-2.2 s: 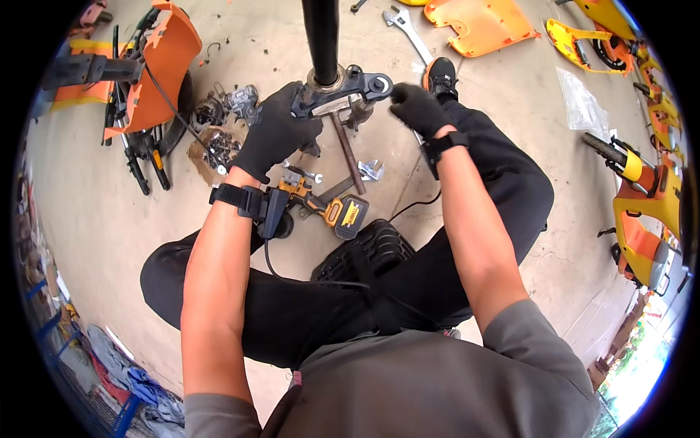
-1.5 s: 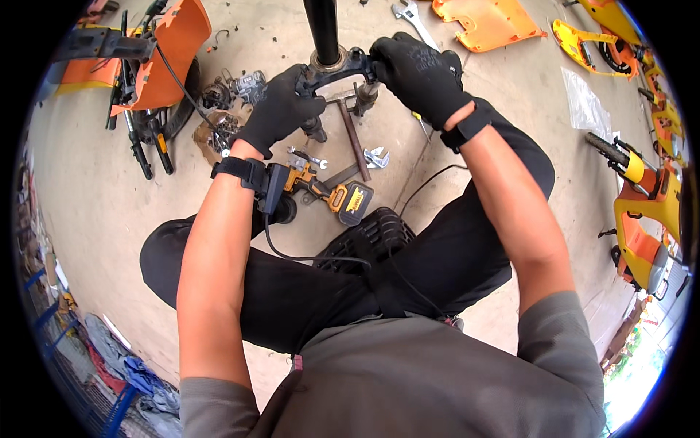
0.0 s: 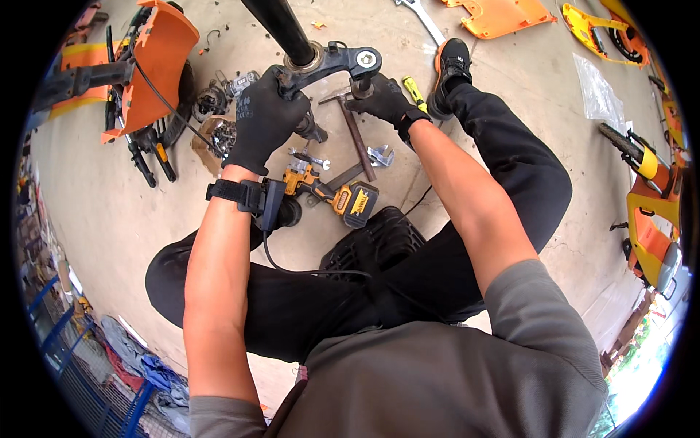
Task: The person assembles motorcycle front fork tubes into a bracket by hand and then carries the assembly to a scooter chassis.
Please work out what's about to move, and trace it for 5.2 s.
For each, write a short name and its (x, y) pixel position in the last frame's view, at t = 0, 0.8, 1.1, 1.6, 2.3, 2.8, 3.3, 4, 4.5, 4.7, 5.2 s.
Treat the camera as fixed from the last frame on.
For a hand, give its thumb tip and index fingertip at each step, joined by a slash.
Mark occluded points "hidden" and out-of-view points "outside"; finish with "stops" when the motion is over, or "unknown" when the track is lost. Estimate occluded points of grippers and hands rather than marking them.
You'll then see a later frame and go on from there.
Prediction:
black and chrome front fork assembly: (326, 62) (339, 71) (345, 65) (340, 70) (330, 76) (331, 75) (332, 86) (337, 91) (333, 84) (336, 83) (338, 78)
left hand: (304, 97)/(291, 86) (308, 96)/(297, 85) (311, 93)/(300, 82) (313, 95)/(307, 76) (295, 124)/(290, 84) (304, 117)/(293, 76) (301, 124)/(295, 90) (305, 128)/(296, 102) (295, 127)/(290, 88) (307, 125)/(296, 88) (329, 107)/(315, 83)
right hand: (348, 107)/(355, 91) (360, 118)/(368, 100) (371, 116)/(376, 86) (393, 101)/(400, 52) (371, 95)/(368, 62) (375, 95)/(370, 60) (376, 106)/(373, 68) (379, 111)/(377, 74) (375, 104)/(374, 70) (379, 103)/(377, 70) (381, 100)/(378, 68)

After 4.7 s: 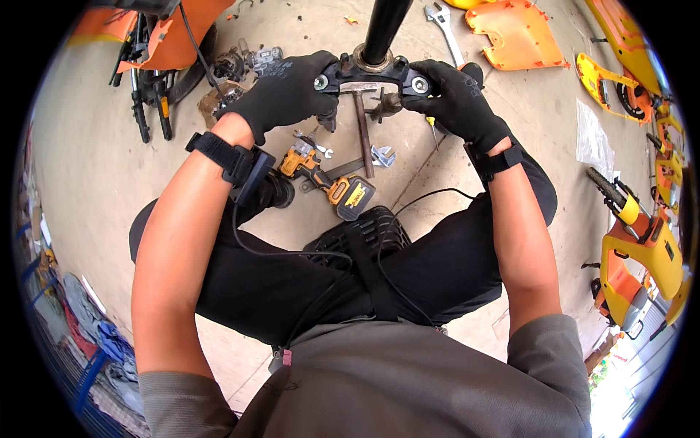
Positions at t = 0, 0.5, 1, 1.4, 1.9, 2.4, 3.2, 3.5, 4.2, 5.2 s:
black and chrome front fork assembly: (371, 73) (374, 69) (373, 62) (370, 69) (356, 70) (335, 78) (362, 51) (356, 48) (350, 54) (348, 62)
left hand: (334, 105)/(330, 68) (358, 94)/(349, 69) (367, 77)/(356, 63) (369, 84)/(356, 66) (344, 90)/(338, 72) (349, 83)/(345, 71) (363, 48)/(346, 60) (355, 43)/(343, 56) (348, 54)/(335, 64) (332, 55)/(318, 53)
right hand: (406, 101)/(411, 72) (409, 98)/(412, 70) (426, 107)/(420, 90) (411, 102)/(407, 99) (385, 108)/(384, 96) (363, 122)/(367, 110) (385, 153)/(388, 148) (387, 152)/(392, 155) (385, 154)/(391, 158) (377, 155)/(382, 163)

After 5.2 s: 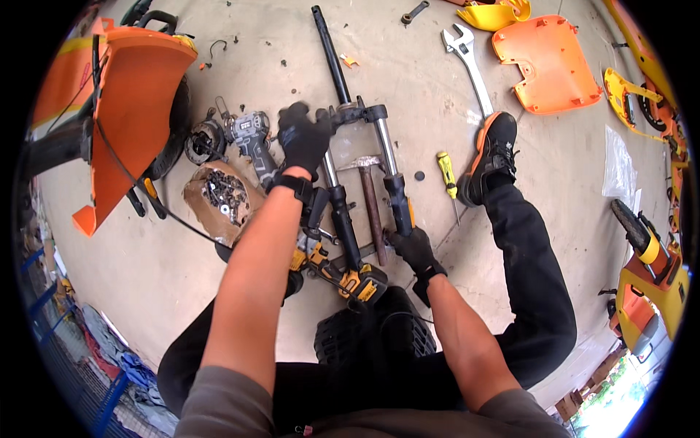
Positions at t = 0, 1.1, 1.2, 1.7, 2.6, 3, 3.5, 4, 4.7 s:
black and chrome front fork assembly: (350, 115) (351, 112) (351, 112) (351, 110) (351, 110) (350, 108) (350, 110) (341, 111) (293, 367)
left hand: (328, 116)/(311, 114) (336, 225)/(356, 243) (336, 225)/(356, 243) (334, 221)/(349, 239) (335, 221)/(357, 239) (337, 219)/(354, 233) (349, 226)/(359, 234) (339, 232)/(359, 247) (233, 416)/(287, 388)
right hand: (390, 234)/(396, 238) (399, 213)/(390, 229) (398, 213)/(390, 229) (398, 215)/(389, 228) (403, 213)/(393, 226) (401, 213)/(395, 227) (407, 208)/(400, 226) (409, 206)/(398, 229) (474, 367)/(436, 314)

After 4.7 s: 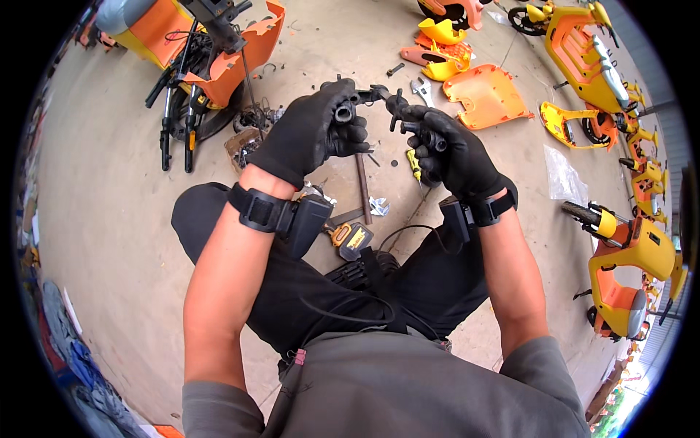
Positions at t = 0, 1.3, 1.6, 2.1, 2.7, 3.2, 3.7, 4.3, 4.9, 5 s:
black and chrome front fork assembly: (361, 97) (360, 61) (368, 53) (361, 50) (364, 51) (360, 55) (361, 56) (374, 51) (361, 54) (362, 54)
left hand: (342, 83)/(359, 98) (344, 68)/(329, 34) (347, 68)/(310, 16) (346, 85)/(305, 31) (366, 89)/(331, 44) (368, 92)/(354, 75) (370, 100)/(358, 90) (346, 85)/(330, 57) (354, 89)/(340, 57) (354, 86)/(340, 54)
right hand: (433, 114)/(411, 111) (402, 83)/(411, 56) (398, 83)/(413, 49) (407, 99)/(434, 63) (409, 102)/(430, 65) (406, 110)/(411, 81) (414, 103)/(419, 82) (397, 94)/(410, 73) (409, 91)/(419, 72) (410, 93)/(418, 71)

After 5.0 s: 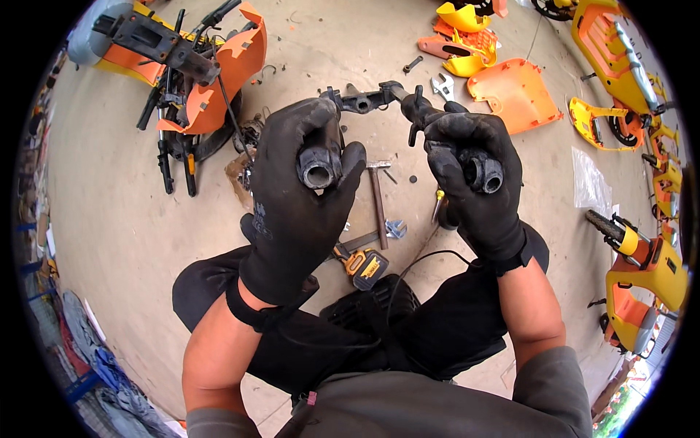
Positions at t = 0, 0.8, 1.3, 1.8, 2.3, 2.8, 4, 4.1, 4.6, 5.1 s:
black and chrome front fork assembly: (362, 102) (370, 102) (380, 107) (384, 111) (383, 111) (380, 108) (371, 106) stops
left hand: (353, 155)/(327, 113) (349, 141)/(317, 96) (343, 133)/(314, 88) (327, 128)/(301, 82) (329, 128)/(299, 83) (324, 125)/(266, 62) (339, 125)/(313, 97) (346, 125)/(323, 101) (351, 125)/(336, 117) (353, 113)/(339, 97)
right hand: (432, 159)/(446, 125) (420, 173)/(439, 141) (418, 167)/(438, 132) (412, 157)/(425, 127) (407, 159)/(430, 128) (415, 155)/(446, 104) (404, 166)/(423, 132) (404, 166)/(420, 135) (419, 143)/(429, 128) (428, 138)/(431, 122)

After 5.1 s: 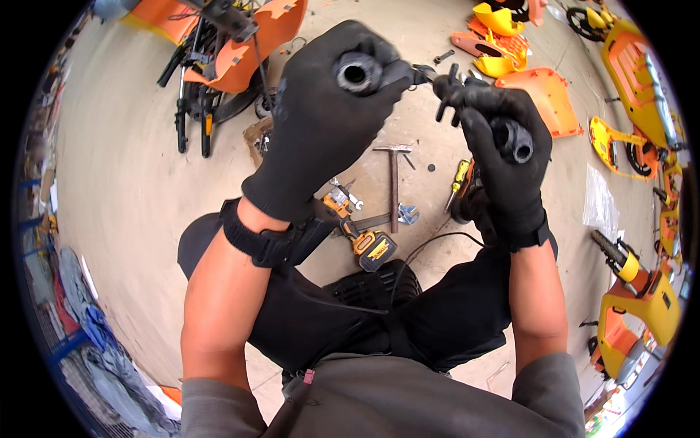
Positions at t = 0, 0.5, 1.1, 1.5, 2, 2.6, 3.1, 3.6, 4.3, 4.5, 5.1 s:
black and chrome front fork assembly: (420, 76) (433, 97) (411, 80) (419, 80) (424, 90) (423, 78) (431, 64) (427, 58) (432, 46) (436, 44) (430, 49)
left hand: (401, 79)/(389, 61) (417, 83)/(394, 65) (399, 111)/(384, 93) (402, 106)/(389, 89) (406, 82)/(393, 58) (425, 17)/outside outside outside outside outside (381, 3)/outside
right hand: (467, 117)/(473, 102) (462, 143)/(466, 127) (464, 138)/(468, 121) (466, 135)/(472, 117) (476, 114)/(476, 97) (496, 55)/(499, 43) (511, 35)/(511, 24) (510, 25)/(509, 16) (477, 35)/(481, 31) (467, 43)/(472, 37) (476, 42)/(482, 35)

